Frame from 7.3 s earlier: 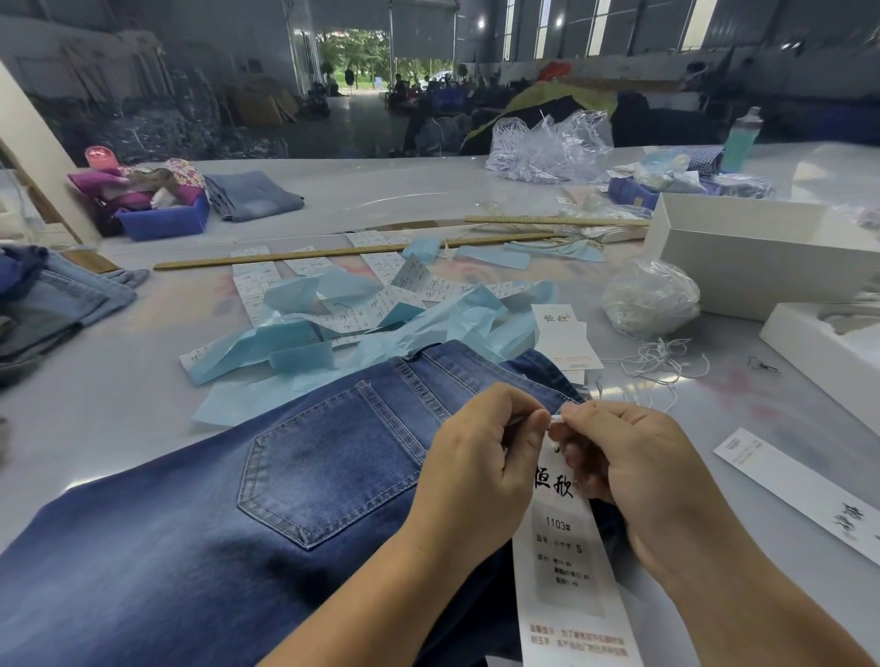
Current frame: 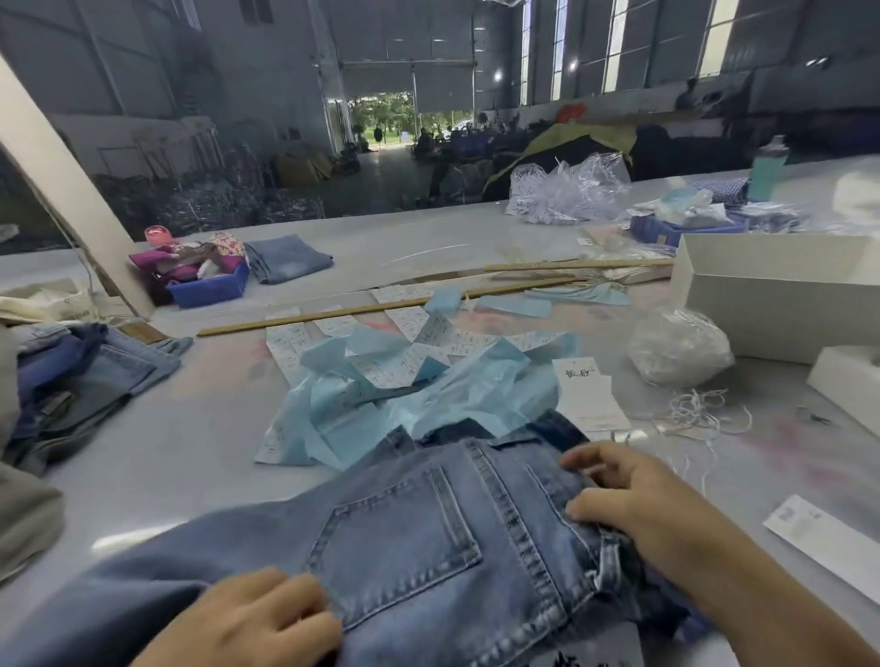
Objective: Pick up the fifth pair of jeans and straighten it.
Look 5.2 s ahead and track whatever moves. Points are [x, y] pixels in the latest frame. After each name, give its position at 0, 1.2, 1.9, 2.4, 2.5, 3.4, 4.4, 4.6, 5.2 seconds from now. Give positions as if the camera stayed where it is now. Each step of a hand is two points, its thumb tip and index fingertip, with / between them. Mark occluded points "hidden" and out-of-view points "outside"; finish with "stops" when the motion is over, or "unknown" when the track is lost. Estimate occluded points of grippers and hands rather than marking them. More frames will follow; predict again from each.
faded blue jeans: [371, 571] [343, 573] [334, 590] [326, 592] [317, 583] [303, 596] [325, 609] [331, 608] [284, 603]
left hand: [334, 635]/[321, 580] [486, 491]/[492, 506] [471, 506]/[456, 479] [489, 487]/[462, 488] [470, 493]/[443, 501] [477, 462]/[445, 474] [408, 440]/[409, 457] [389, 428]/[391, 450] [509, 538]/[490, 541]
right hand: [558, 513]/[553, 470] [539, 506]/[536, 452] [565, 524]/[563, 487] [594, 523]/[546, 461] [590, 512]/[563, 463] [513, 605]/[538, 542] [465, 483]/[455, 461] [501, 563]/[502, 500] [503, 557]/[509, 553]

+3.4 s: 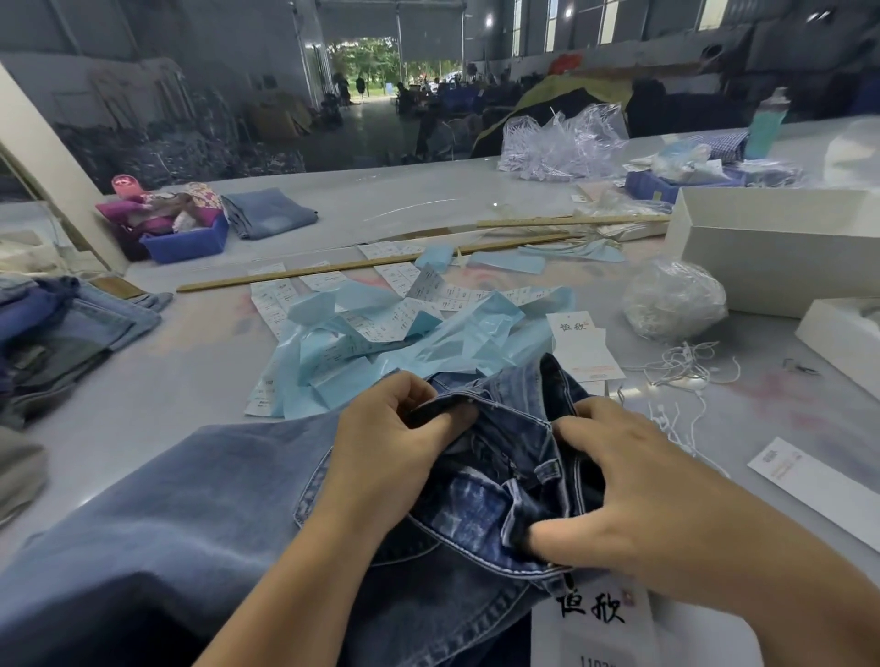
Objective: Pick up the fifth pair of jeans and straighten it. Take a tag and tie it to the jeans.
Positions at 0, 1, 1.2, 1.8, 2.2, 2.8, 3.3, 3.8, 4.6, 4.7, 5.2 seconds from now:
faded blue jeans: [303, 536] [327, 548] [332, 546] [284, 543] [269, 550] [286, 527] [321, 568] [366, 549] [356, 425] stops
blue-backed label strip: [319, 364] [319, 364] [319, 364] [319, 364] [319, 364] [319, 364] [319, 364] [319, 364] [334, 374] [340, 372] [348, 377]
left hand: [477, 404]/[444, 417] [407, 383]/[407, 401] [386, 372]/[389, 394] [514, 473]/[492, 478] [453, 559]/[425, 582] [606, 445]/[525, 402] [394, 443]/[404, 422] [448, 367]/[442, 367] [325, 392]/[315, 381] [337, 389]/[322, 378] [326, 381]/[329, 384]
right hand: [518, 536]/[540, 478] [467, 424]/[456, 402] [506, 497]/[505, 438] [505, 493]/[512, 489] [504, 450]/[519, 443] [522, 460]/[541, 420] [569, 435]/[570, 415] [601, 428]/[581, 429] [376, 347]/[381, 354] [369, 356]/[374, 351] [374, 371]/[372, 360]

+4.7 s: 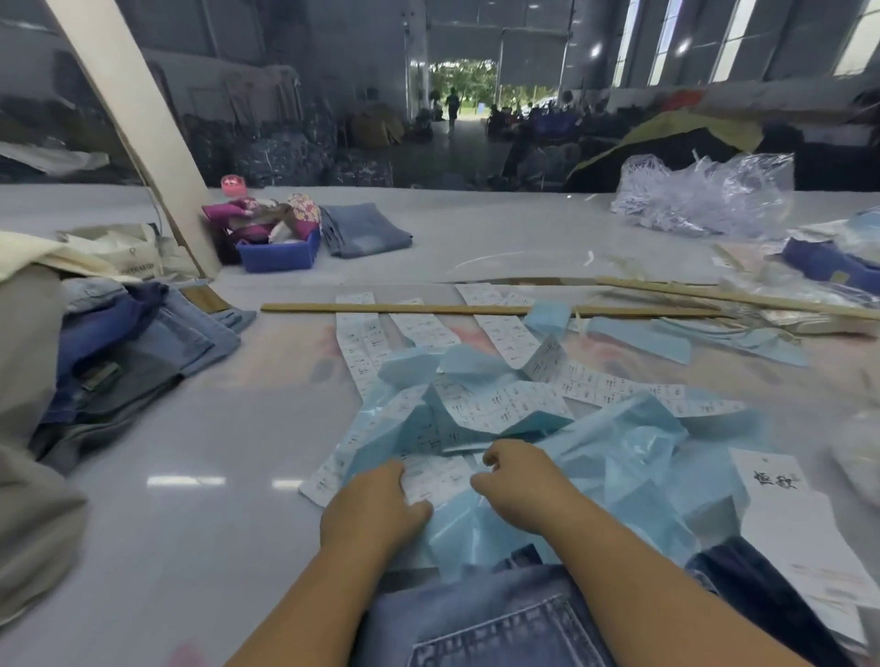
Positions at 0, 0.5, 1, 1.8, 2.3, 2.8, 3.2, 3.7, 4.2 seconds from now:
white paper hang tag: [791, 518] [791, 518] [791, 518] [791, 518] [791, 518] [791, 518] [791, 518] [806, 527] [779, 521]
blue-backed label strip: [433, 477] [438, 478] [445, 470] [433, 466] [443, 476] [433, 457] stops
small printed sticker: hidden hidden [451, 470] [451, 471] [565, 448] [723, 415] [877, 499] [831, 515] [795, 529]
left hand: [430, 506]/[410, 479] [417, 491]/[418, 490] [443, 478]/[421, 484] [452, 470]/[450, 482] [422, 419]/[434, 431] [749, 489]/[710, 394] outside [828, 552]/[812, 495] [776, 543]/[744, 498]
right hand: [480, 474]/[482, 459] [480, 491]/[473, 466] [467, 487]/[467, 483] [460, 494]/[449, 492] [488, 492]/[473, 490] [744, 399]/[735, 440] outside [858, 536]/[866, 553] [817, 537]/[837, 562]

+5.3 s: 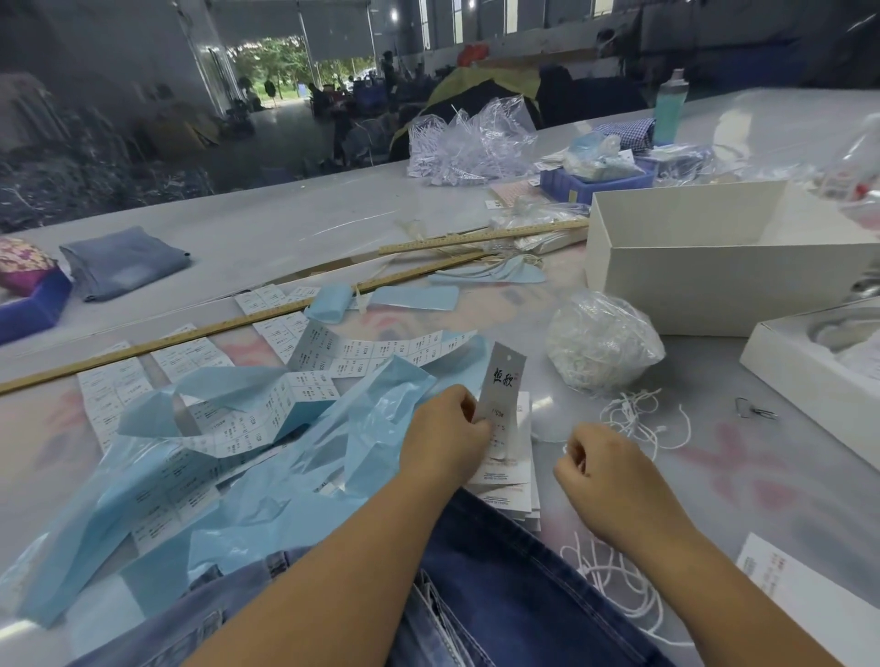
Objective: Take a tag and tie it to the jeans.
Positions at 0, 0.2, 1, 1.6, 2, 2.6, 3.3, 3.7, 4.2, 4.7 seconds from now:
faded blue jeans: [406, 626] [406, 626] [406, 626] [406, 626] [406, 626] [406, 626] outside outside outside outside
white paper hang tag: [499, 403] [508, 410] [514, 413] [498, 406] [501, 401] [449, 383] outside outside outside outside
small printed sticker: [499, 418] [506, 424] [506, 421] [499, 414] [506, 414] [454, 397] outside outside outside outside
white tag string: [561, 446] [558, 440] hidden hidden hidden [542, 432] hidden hidden hidden hidden
left hand: [484, 419]/[476, 421] [493, 420]/[484, 427] [469, 422]/[472, 419] [467, 401]/[472, 382] [470, 411]/[487, 393] [414, 391]/[438, 380] outside outside outside outside
right hand: [569, 452]/[580, 472] [580, 451]/[581, 449] [492, 458]/[525, 441] [523, 417]/[508, 437] [515, 422]/[517, 435] [557, 410]/[545, 433] [480, 644]/outside outside outside outside

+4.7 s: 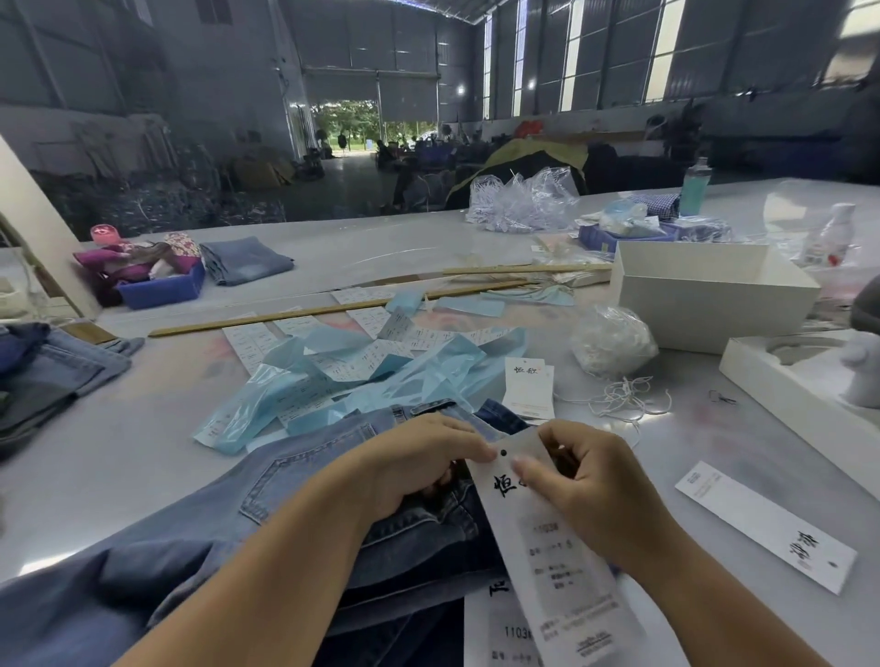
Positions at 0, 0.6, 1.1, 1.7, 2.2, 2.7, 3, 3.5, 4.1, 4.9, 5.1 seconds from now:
faded blue jeans: [303, 523] [288, 526] [290, 528] [283, 525] [283, 522] [279, 526] [279, 525] [276, 534] stops
white paper hang tag: [550, 550] [562, 567] [554, 579] [568, 559] [560, 565] [556, 573] [552, 573] [556, 574] [566, 588] [555, 576] [555, 578]
small printed sticker: [554, 560] [564, 571] [557, 580] [572, 563] hidden hidden hidden hidden hidden [560, 592] [562, 589]
white tag string: hidden [507, 454] [509, 460] [508, 459] [514, 468] [519, 466] [509, 465] [511, 484] [513, 486] [507, 461] [515, 470]
left hand: [495, 454]/[486, 465] [501, 467]/[505, 473] [505, 469]/[509, 476] [470, 463]/[511, 470] [499, 464]/[521, 474] [498, 467]/[499, 482] [501, 468]/[495, 480] [502, 470]/[502, 474] [508, 485]/[508, 469] [490, 454]/[510, 470] [502, 464]/[520, 471]
right hand: [517, 456]/[530, 474] [522, 458]/[507, 468] [511, 476]/[524, 487] [508, 473]/[502, 459] [518, 491]/[531, 484] [512, 483]/[535, 476] [512, 485]/[526, 500] [522, 491]/[523, 494] [518, 485]/[534, 502] [516, 472]/[503, 453] [519, 475]/[521, 484]

